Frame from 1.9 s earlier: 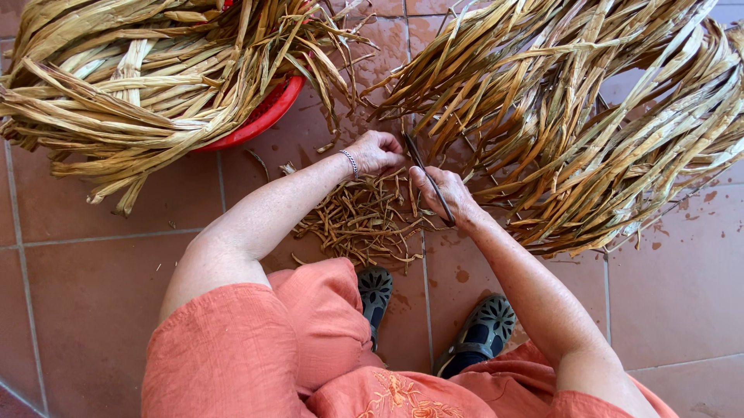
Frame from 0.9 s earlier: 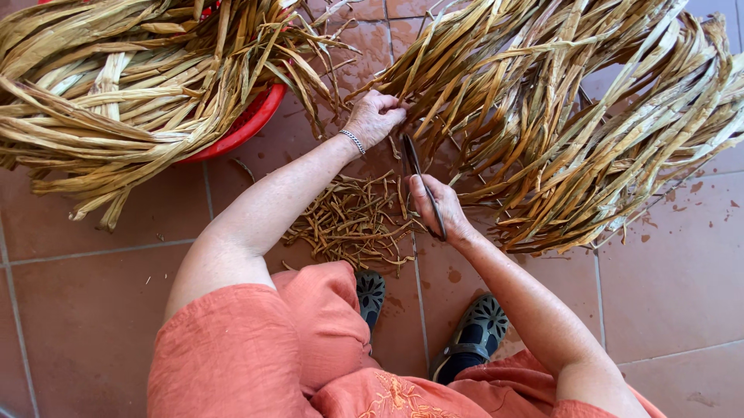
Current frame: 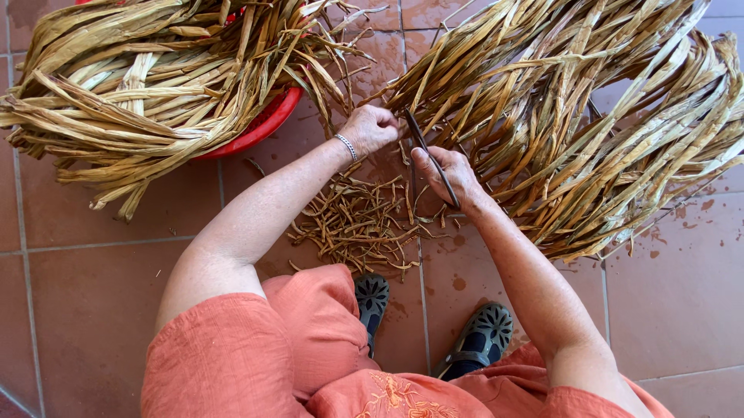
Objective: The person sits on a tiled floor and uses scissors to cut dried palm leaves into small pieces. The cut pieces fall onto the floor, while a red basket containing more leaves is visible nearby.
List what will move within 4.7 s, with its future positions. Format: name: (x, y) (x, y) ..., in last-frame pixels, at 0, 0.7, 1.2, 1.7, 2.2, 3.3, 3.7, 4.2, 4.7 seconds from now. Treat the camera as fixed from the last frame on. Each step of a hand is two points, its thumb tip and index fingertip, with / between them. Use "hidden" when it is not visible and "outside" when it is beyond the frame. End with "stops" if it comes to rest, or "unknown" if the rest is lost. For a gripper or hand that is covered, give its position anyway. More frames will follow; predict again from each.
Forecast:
black metal scissors: (428, 154) (425, 170) (467, 165) (490, 182) (475, 186) (476, 175) (448, 181) (444, 175) (448, 168)
bunch of long dried leaves: (459, 63) (472, 61) (472, 54) (473, 56) (471, 55) (459, 51) stops
left hand: (394, 133)/(397, 129) (409, 75)/(412, 73) (410, 107)/(419, 102) (431, 121)/(426, 110) (426, 122)/(435, 112) (431, 134)/(429, 137) (421, 131)/(418, 133) (416, 134)/(417, 138) (417, 140)/(417, 143)
right hand: (416, 151)/(423, 164) (414, 165)/(417, 163) (479, 138)/(451, 160) (505, 165)/(472, 178) (483, 168)/(458, 175) (485, 160)/(457, 171) (448, 163)/(432, 181) (446, 160)/(428, 174) (442, 154)/(432, 171)

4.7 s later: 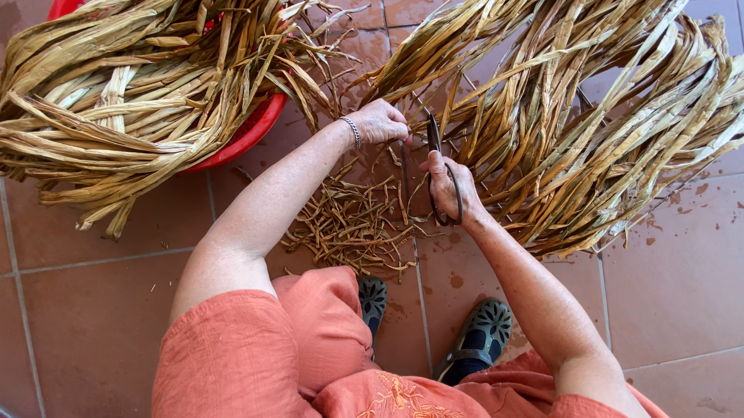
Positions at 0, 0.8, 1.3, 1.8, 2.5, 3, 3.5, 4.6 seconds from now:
black metal scissors: (439, 166) (451, 169) (428, 183) (413, 193) (424, 191) (427, 191) (419, 166) (417, 182)
left hand: (407, 138)/(408, 141) (346, 137)/(340, 130) (386, 159)/(381, 150) (378, 173)/(380, 170) (382, 154)/(388, 144) (409, 120)/(408, 112) (390, 129)/(390, 122) (355, 173)/(359, 167)
right hand: (433, 153)/(424, 169) (448, 150)/(434, 169) (420, 179)/(422, 187) (398, 186)/(401, 193) (412, 188)/(428, 210) (417, 184)/(426, 199) (411, 157)/(412, 178) (405, 170)/(416, 194)

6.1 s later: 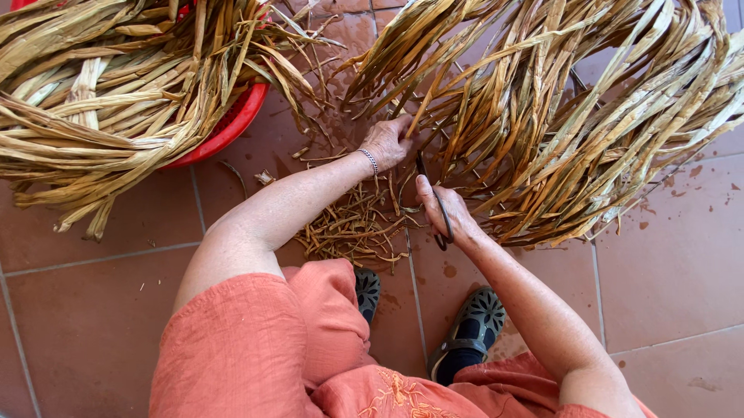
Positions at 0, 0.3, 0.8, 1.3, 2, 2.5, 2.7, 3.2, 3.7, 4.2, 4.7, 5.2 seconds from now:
black metal scissors: (430, 195) (444, 193) (422, 205) (462, 188) (446, 178) (444, 186) (435, 184) (443, 175) (433, 175) (435, 178) (431, 163) (424, 163)
left hand: (407, 141)/(414, 132) (423, 139)/(435, 118) (417, 135)/(416, 129) (407, 120)/(408, 111) (408, 164)/(425, 151) (427, 132)/(422, 125) (414, 150)/(410, 143) (389, 161)/(393, 155) (385, 152)/(391, 142) (418, 113)/(416, 105) (413, 137)/(411, 134) (364, 165)/(354, 156)
right hand: (422, 177)/(422, 204) (440, 174)/(430, 200) (420, 190)/(405, 203) (478, 167)/(444, 179) (458, 153)/(430, 172) (448, 167)/(427, 181) (434, 171)/(418, 180) (451, 152)/(427, 171) (436, 156)/(417, 174) (432, 164)/(418, 177) (422, 150)/(425, 169) (413, 152)/(413, 170)

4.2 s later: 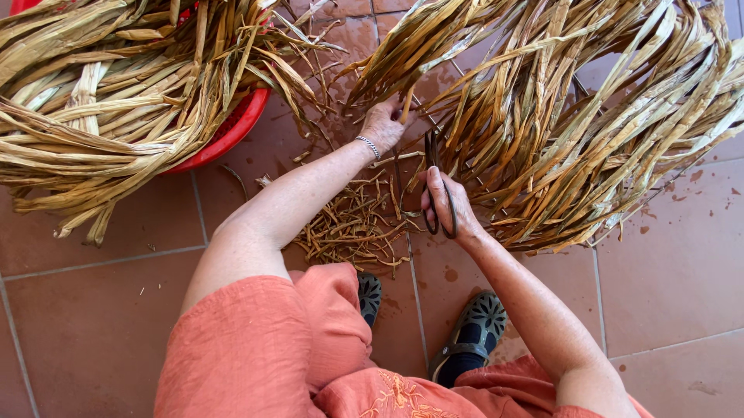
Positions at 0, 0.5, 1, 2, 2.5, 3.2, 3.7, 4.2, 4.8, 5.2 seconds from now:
black metal scissors: (436, 182) (432, 167) (425, 167) (460, 141) (459, 151) (440, 145) (437, 150) (431, 144) (447, 148) (451, 156)
bunch of long dried leaves: (423, 35) (428, 34) (430, 30) (430, 30) (437, 21) stops
left hand: (419, 117)/(417, 108) (414, 140)/(411, 137) (364, 168)/(355, 159) (392, 163)/(409, 136) (418, 103)/(411, 66) (416, 107)/(417, 110) (415, 112)/(414, 115) (406, 127)/(407, 124) (382, 153)/(371, 149) (400, 98)/(391, 65)
right hand: (433, 169)/(419, 180) (423, 154)/(426, 173) (414, 156)/(414, 174) (476, 105)/(435, 136) (467, 125)/(437, 147) (438, 129)/(424, 145) (435, 128)/(423, 155) (419, 135)/(429, 156) (444, 122)/(430, 150) (450, 132)/(435, 158)

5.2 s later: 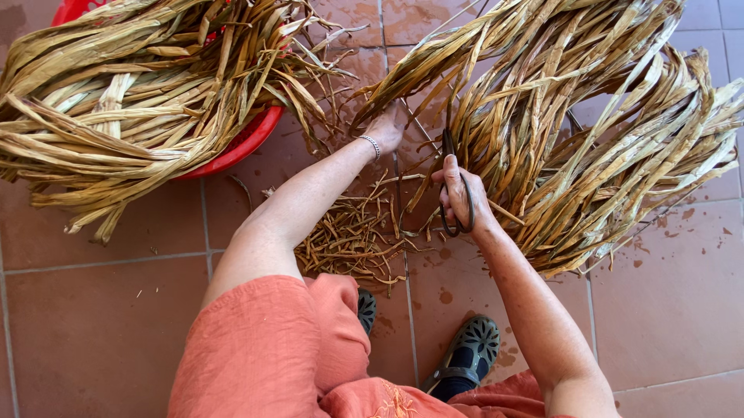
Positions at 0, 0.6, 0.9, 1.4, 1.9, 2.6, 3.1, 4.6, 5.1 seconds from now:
black metal scissors: (451, 180) (443, 182) (437, 189) (418, 187) (413, 194) (441, 205) (571, 151) (483, 172) (456, 232)
bunch of long dried leaves: (442, 56) (442, 56) (442, 56) (442, 56) (442, 56) (491, 20) (421, 80) stops
left hand: (405, 123)/(398, 92) (401, 142)/(414, 118) (408, 159)/(406, 154) (396, 162)/(394, 165) (357, 148)/(356, 148) (417, 50)/(414, 44) (479, 135)/(497, 106) (404, 190)/(404, 180) (384, 215)/(388, 188)
right hand: (451, 157)/(435, 181) (439, 165)/(429, 183) (431, 172)/(424, 190) (406, 181)/(413, 190) (397, 185)/(413, 207) (421, 195)/(427, 220) (611, 140)/(531, 137) (468, 164)/(458, 174) (430, 224)/(441, 241)

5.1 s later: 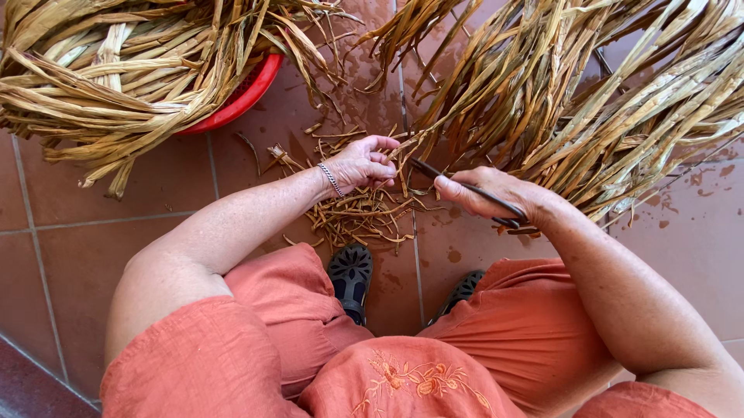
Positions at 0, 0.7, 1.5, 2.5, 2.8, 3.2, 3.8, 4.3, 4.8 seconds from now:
black metal scissors: (465, 189) (452, 191) (443, 191) (573, 105) (489, 115) (484, 121) (481, 109) (477, 99) (470, 90)
bunch of long dried leaves: (416, 19) (416, 19) (416, 19) (416, 19) outside (479, 6) outside outside outside
left hand: (392, 174)/(397, 147) (390, 174)/(391, 151) (388, 177)/(389, 179) (376, 106)/(376, 84) (418, 56)/outside (423, 69)/(424, 60) (455, 62)/(449, 48) (446, 41)/(444, 42) (442, 46)/(441, 50)
right hand: (437, 180)/(449, 200) (429, 183)/(436, 201) (419, 176)/(429, 202) (579, 70)/(546, 75) (477, 102)/(465, 111) (468, 108)/(458, 123) (477, 88)/(459, 104) (476, 68)/(450, 97) (469, 58)/(447, 96)

